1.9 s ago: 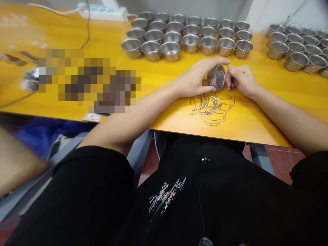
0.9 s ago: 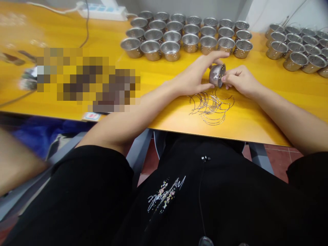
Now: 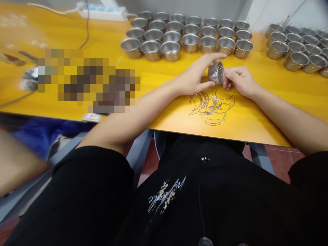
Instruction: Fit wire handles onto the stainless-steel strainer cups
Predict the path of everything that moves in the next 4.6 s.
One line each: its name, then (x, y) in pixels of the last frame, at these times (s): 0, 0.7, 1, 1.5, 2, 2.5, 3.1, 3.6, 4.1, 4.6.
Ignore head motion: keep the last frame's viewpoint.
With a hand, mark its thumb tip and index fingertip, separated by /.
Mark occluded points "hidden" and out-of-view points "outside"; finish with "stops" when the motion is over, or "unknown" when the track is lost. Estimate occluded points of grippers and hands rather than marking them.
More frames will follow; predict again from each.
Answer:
curved wire handle: (224, 72) (230, 63) (231, 62) (229, 65) (231, 65) (232, 64) (235, 64) (234, 63) (232, 66) (231, 66)
left hand: (213, 89)/(224, 59) (212, 90)/(219, 58) (214, 91)/(219, 59) (213, 95)/(220, 63) (214, 93)/(218, 63) (214, 92)/(219, 62) (213, 89)/(216, 61) (212, 89)/(215, 64) stops
right hand: (219, 67)/(226, 85) (225, 61)/(227, 76) (223, 62)/(225, 78) (219, 66)/(222, 72) (225, 66)/(228, 69) (223, 68)/(231, 67) (227, 62)/(234, 65) (231, 60)/(233, 66) (229, 61)/(232, 68) (231, 61)/(228, 70)

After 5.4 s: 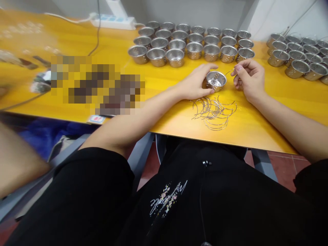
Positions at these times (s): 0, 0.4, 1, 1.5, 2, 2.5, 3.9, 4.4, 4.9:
perforated stainless-steel strainer cup: (216, 81) (216, 81) (214, 77) (213, 75) (214, 75) (213, 75) (216, 73) (212, 73) (212, 73)
curved wire handle: (232, 69) (232, 68) (231, 68) (231, 72) (230, 78) (231, 71) (225, 92) (234, 79) (229, 78)
left hand: (214, 96)/(217, 70) (211, 95)/(216, 71) (211, 92)/(216, 68) (209, 91)/(214, 67) (211, 90)/(217, 62) (209, 91)/(219, 61) (217, 90)/(220, 62) (214, 85)/(217, 65) (217, 83)/(222, 63)
right hand: (234, 63)/(238, 68) (232, 64)/(237, 69) (231, 64)/(232, 73) (226, 69)/(231, 78) (225, 73)/(227, 81) (231, 68)/(229, 78) (214, 90)/(221, 97) (219, 82)/(222, 85) (216, 82)/(219, 85)

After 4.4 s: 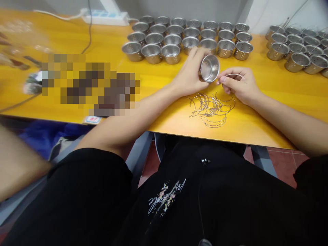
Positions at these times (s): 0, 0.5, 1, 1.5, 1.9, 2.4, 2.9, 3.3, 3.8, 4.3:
perforated stainless-steel strainer cup: (209, 68) (209, 69) (210, 67) (211, 71) (211, 71) (210, 72) (210, 72) (211, 72) (213, 77) (215, 77)
curved wire handle: (232, 74) (227, 73) (229, 70) (235, 63) (229, 69) (228, 70) (228, 71) (227, 71) (223, 84) (223, 80)
left hand: (212, 82)/(214, 59) (215, 78)/(219, 57) (207, 83)/(221, 53) (209, 85)/(222, 60) (212, 85)/(221, 60) (209, 86)/(223, 62) (208, 86)/(222, 61) (208, 87)/(223, 62) (216, 89)/(225, 68) (214, 87)/(226, 66)
right hand: (216, 78)/(220, 81) (213, 77)/(217, 81) (215, 74)/(221, 83) (225, 66)/(221, 78) (220, 69)/(219, 83) (214, 70)/(218, 84) (216, 71)/(219, 85) (217, 72)/(219, 87) (222, 87)/(216, 96) (215, 78)/(220, 93)

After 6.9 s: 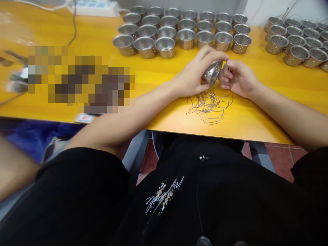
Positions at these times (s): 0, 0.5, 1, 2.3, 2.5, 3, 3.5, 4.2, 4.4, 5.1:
perforated stainless-steel strainer cup: (212, 72) (212, 75) (212, 76) (207, 68) (209, 70) (209, 68) (208, 67) (207, 66) (209, 68) (210, 69)
curved wire handle: (225, 65) (221, 71) (220, 72) (216, 70) (213, 76) (218, 69) (217, 68) (215, 73) (219, 69) (221, 65)
left hand: (209, 84)/(228, 60) (211, 86)/(225, 61) (208, 86)/(224, 66) (204, 90)/(226, 44) (205, 90)/(226, 48) (207, 82)/(225, 47) (203, 87)/(225, 44) (201, 90)/(225, 42) (203, 87)/(225, 44) (209, 84)/(224, 53)
right hand: (223, 49)/(232, 76) (213, 62)/(231, 78) (211, 68)/(233, 79) (210, 74)/(216, 69) (206, 80)/(215, 76) (210, 70)/(223, 73) (209, 70)/(221, 73) (207, 77)/(220, 77) (209, 71)/(221, 73) (210, 67)/(222, 70)

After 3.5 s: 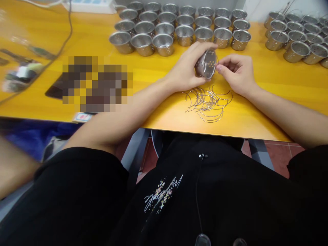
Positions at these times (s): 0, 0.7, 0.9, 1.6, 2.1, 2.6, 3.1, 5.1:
curved wire handle: (216, 66) (214, 70) (218, 67) (220, 62) (218, 66) (215, 70) (212, 54) hidden
left hand: (202, 85)/(224, 41) (200, 87)/(224, 38) (201, 85)/(224, 40) (208, 82)/(222, 50) (206, 82)/(219, 51) (207, 82)/(222, 47) (214, 75)/(217, 57) (207, 78)/(211, 51)
right hand: (208, 67)/(220, 70) (205, 75)/(219, 75) (208, 69)/(220, 70) (209, 64)/(221, 68) (205, 69)/(220, 70) (204, 75)/(217, 70) (209, 76)/(223, 43) unknown

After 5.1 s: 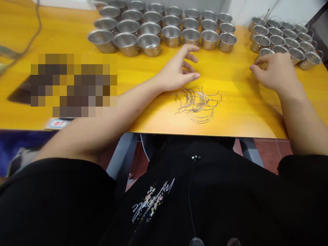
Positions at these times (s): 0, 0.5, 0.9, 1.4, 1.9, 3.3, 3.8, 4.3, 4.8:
left hand: (196, 79)/(199, 53) (199, 81)/(202, 58) (197, 84)/(201, 62) (195, 85)/(201, 63) (196, 86)/(202, 65) (196, 85)/(201, 68) (195, 85)/(202, 66) (196, 85)/(201, 71) (196, 85)/(201, 71)

